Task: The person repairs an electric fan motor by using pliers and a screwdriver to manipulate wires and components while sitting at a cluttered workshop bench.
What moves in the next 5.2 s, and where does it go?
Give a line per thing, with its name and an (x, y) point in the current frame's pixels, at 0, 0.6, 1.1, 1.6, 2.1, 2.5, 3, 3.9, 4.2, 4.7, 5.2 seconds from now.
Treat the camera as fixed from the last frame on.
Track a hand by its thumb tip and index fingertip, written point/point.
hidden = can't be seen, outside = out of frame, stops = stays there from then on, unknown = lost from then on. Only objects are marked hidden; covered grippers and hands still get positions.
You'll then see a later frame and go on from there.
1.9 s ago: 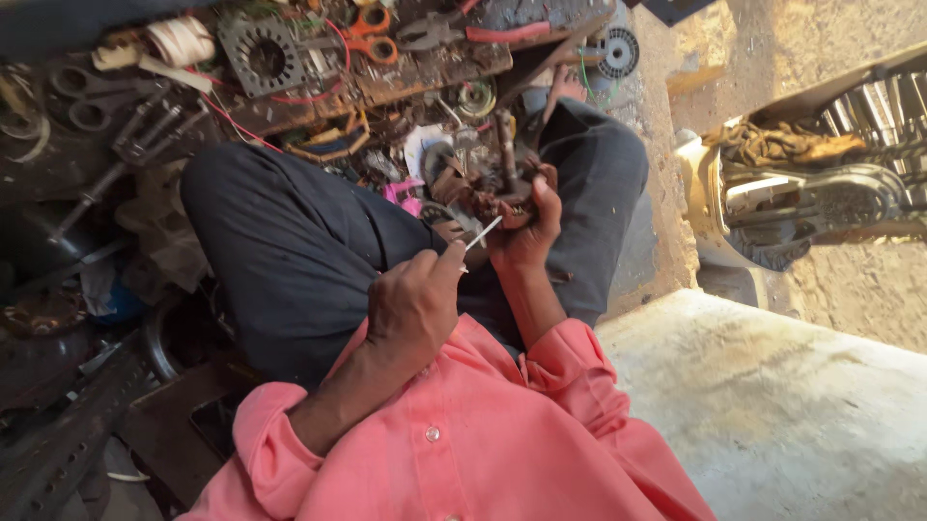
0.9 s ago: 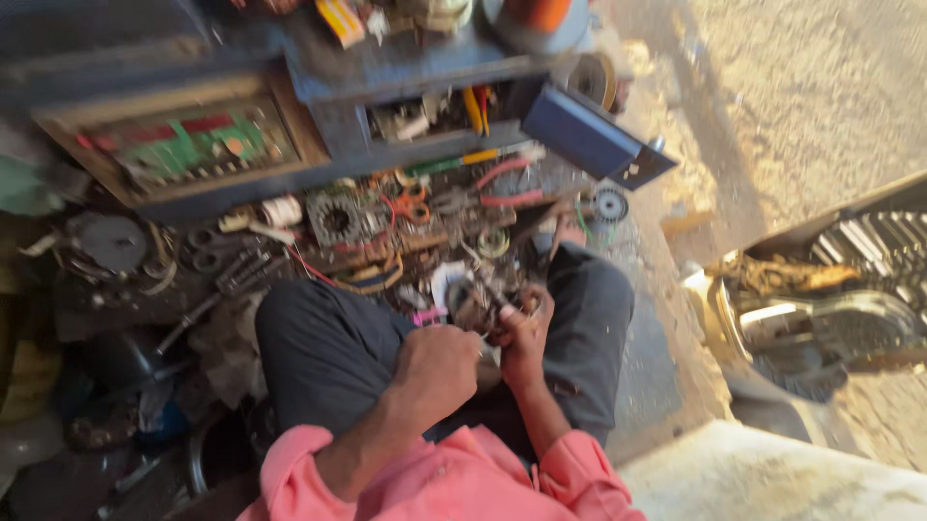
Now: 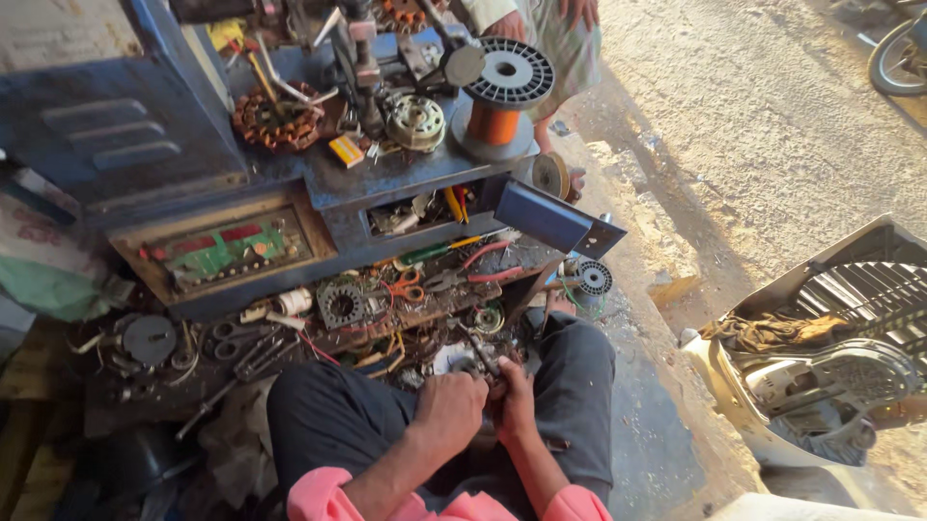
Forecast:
fan motor stator with shaft: (495, 381) (496, 381) (491, 394) (482, 388) (484, 379) (491, 377) (490, 378) (484, 389) (483, 406) (500, 358) (544, 373)
small blue-handled screwdriver: hidden hidden hidden (404, 379) (454, 412) (451, 392) (420, 414) hidden hidden (395, 273) (395, 273)
left hand: (480, 395)/(477, 398) (469, 398)/(465, 405) (464, 395)/(461, 382) (400, 387)/(397, 383) (442, 434)/(446, 408) (443, 413)/(442, 392) (412, 422)/(407, 415) (498, 365)/(497, 310) (475, 439)/(486, 351) (528, 395)/(475, 331) (469, 279)/(461, 254)
right hand: (506, 358)/(503, 365) (505, 359)/(503, 362) (484, 381)/(492, 384) (510, 361)/(476, 359) (520, 356)/(479, 344) (528, 356)/(487, 350) (527, 352)/(484, 347) (522, 359)/(490, 358) (510, 360)/(471, 369) (545, 381)/(497, 342) (600, 385)/(549, 362)

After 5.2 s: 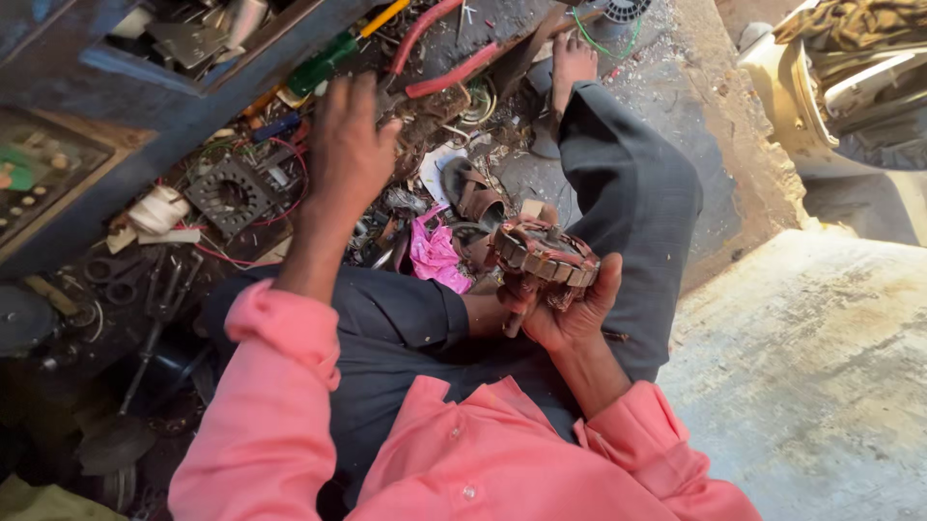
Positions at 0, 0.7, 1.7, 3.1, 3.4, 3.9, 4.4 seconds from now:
fan motor stator with shaft: (543, 258) (520, 281) (481, 322) (478, 322) (499, 301) (485, 289) (494, 300)
red-handled pliers: (400, 87) (243, 298) (414, 413) (437, 413) (271, 455) (395, 426) (408, 360)
left hand: (399, 120)/(370, 75) (193, 322)/(181, 306) (426, 485)/(387, 392) (431, 462)/(412, 389) (313, 512)/(230, 430) (379, 441)/(374, 419) (403, 360)/(463, 343)
right hand: (628, 265)/(549, 240) (597, 285)/(498, 235) (530, 356)/(475, 267) (514, 369)/(481, 268) (572, 293)/(482, 254) (561, 262)/(462, 276) (543, 257)/(457, 280)

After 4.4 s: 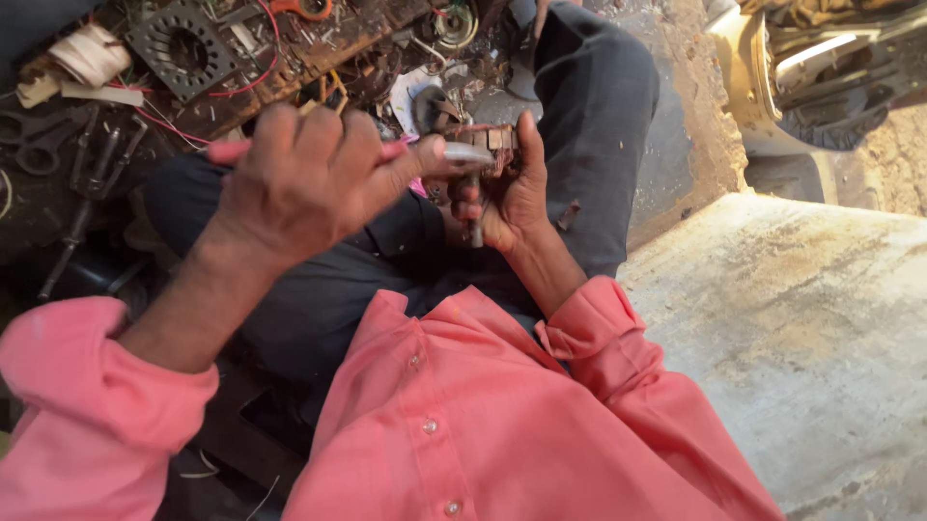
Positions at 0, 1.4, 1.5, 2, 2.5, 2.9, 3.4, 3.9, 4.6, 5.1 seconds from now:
fan motor stator with shaft: (481, 146) (455, 134) (453, 135) (459, 132) (473, 114) (472, 107) (472, 116) (468, 123) (458, 123) (470, 122)
small blue-handled screwdriver: outside outside outside (305, 26) (376, 90) (439, 147) (445, 184) (466, 184) (452, 185) (413, 146)
red-handled pliers: (398, 151) (262, 130) (266, 122) (304, 7) (295, 19) stops
left hand: (391, 158)/(457, 131) (273, 178)/(240, 101) (277, 163)/(244, 105) outside outside (415, 183)/(421, 146) (434, 206)/(438, 170) (470, 207)/(470, 169) (463, 182)/(455, 140) (400, 187)/(411, 138)
right hand: (534, 99)/(445, 122) (508, 105)/(456, 155) (510, 98)/(444, 136) (513, 97)/(468, 132) (534, 86)/(472, 99) (538, 84)/(460, 105) (540, 99)/(457, 116) (525, 115)/(485, 110) (516, 115)/(474, 116) (525, 105)/(475, 122)

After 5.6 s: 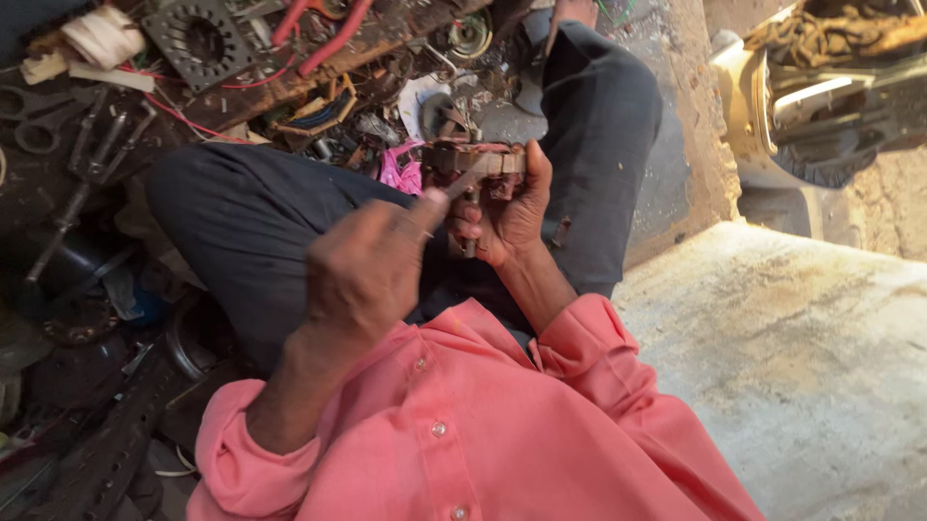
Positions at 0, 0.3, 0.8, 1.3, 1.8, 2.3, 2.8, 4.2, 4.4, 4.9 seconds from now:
fan motor stator with shaft: (475, 165) (467, 170) (466, 174) (476, 157) (477, 151) (472, 155) (470, 153) (488, 149) (489, 142) (482, 148)
small blue-handled screwdriver: (446, 197) (413, 186) (353, 166) (447, 205) (460, 214) (431, 198) (435, 196) hidden hidden hidden
red-handled pliers: (326, 22) (326, 22) (326, 22) (326, 22) (326, 22) (326, 22) (326, 22) outside (387, 37) (436, 224)
left hand: (417, 231)/(433, 196) (411, 211)/(427, 177) (365, 183)/(367, 155) (428, 235)/(434, 206) (456, 228)/(478, 195) (407, 233)/(414, 199) (413, 233)/(416, 200) (359, 8)/outside (361, 109)/(369, 23) (403, 244)/(434, 183)
right hand: (543, 142)/(480, 148) (540, 140)/(453, 154) (535, 145)/(457, 158) (543, 140)/(467, 145) (539, 144)/(479, 143) (543, 140)/(475, 155) (543, 137)/(472, 147) (556, 125)/(495, 117) (553, 127)/(507, 109) (540, 143)/(519, 111)

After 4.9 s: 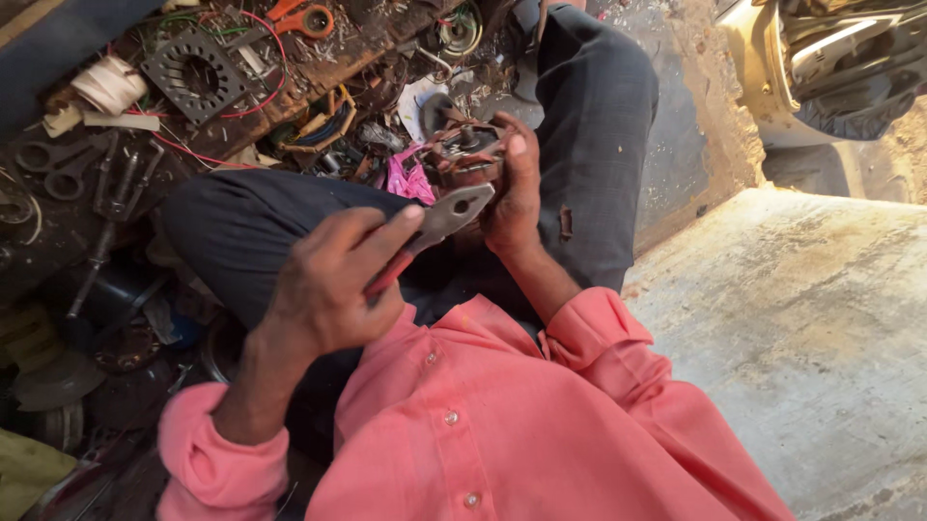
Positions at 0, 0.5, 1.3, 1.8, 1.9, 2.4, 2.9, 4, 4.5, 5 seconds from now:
fan motor stator with shaft: (468, 152) (460, 145) (470, 159) (471, 153) (472, 157) (462, 170) (383, 246) (488, 169) (499, 149) (505, 147)
red-handled pliers: (420, 237) (417, 217) (407, 206) outside outside outside stops
left hand: (393, 259)/(412, 197) (394, 261)/(422, 196) (374, 247)/(390, 176) (271, 37)/outside (277, 21)/outside (387, 184)/(420, 178) (342, 208)/(389, 190) unknown
right hand: (524, 139)/(502, 110) (526, 139)/(496, 110) (532, 136)/(489, 118) (520, 124)/(453, 139) (520, 126)/(452, 137) (518, 124)/(430, 131) (400, 245)/(383, 179) (531, 141)/(493, 122) (549, 123)/(506, 91) (563, 112)/(499, 92)

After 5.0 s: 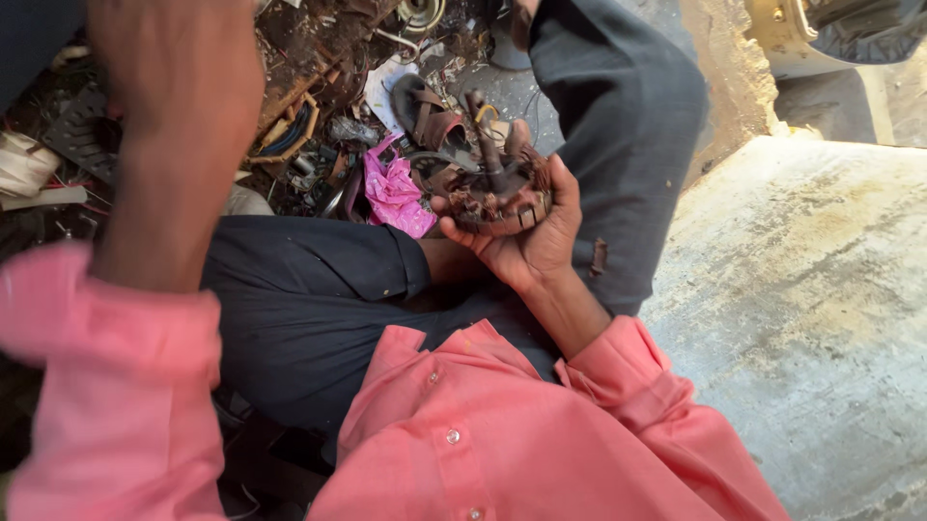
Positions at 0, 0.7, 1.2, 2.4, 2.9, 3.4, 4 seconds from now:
fan motor stator with shaft: (500, 194) (486, 216) (487, 210) (456, 281) (448, 285) (447, 270) (441, 256)
green and yellow screwdriver: hidden (368, 363) (361, 360) (330, 337) (349, 349) (338, 340) (327, 345)
left hand: (246, 33)/(205, 13) (335, 402)/(326, 373) (332, 397)/(321, 366) (292, 371)/(306, 344) (316, 384)/(316, 357) (309, 370)/(311, 343) (301, 376)/(289, 358)
right hand: (561, 155)/(487, 130) (552, 181)/(454, 193) (553, 185)/(456, 180) (467, 251)/(444, 225) (437, 274)/(428, 234) (433, 253)/(431, 218) (427, 239)/(434, 216)

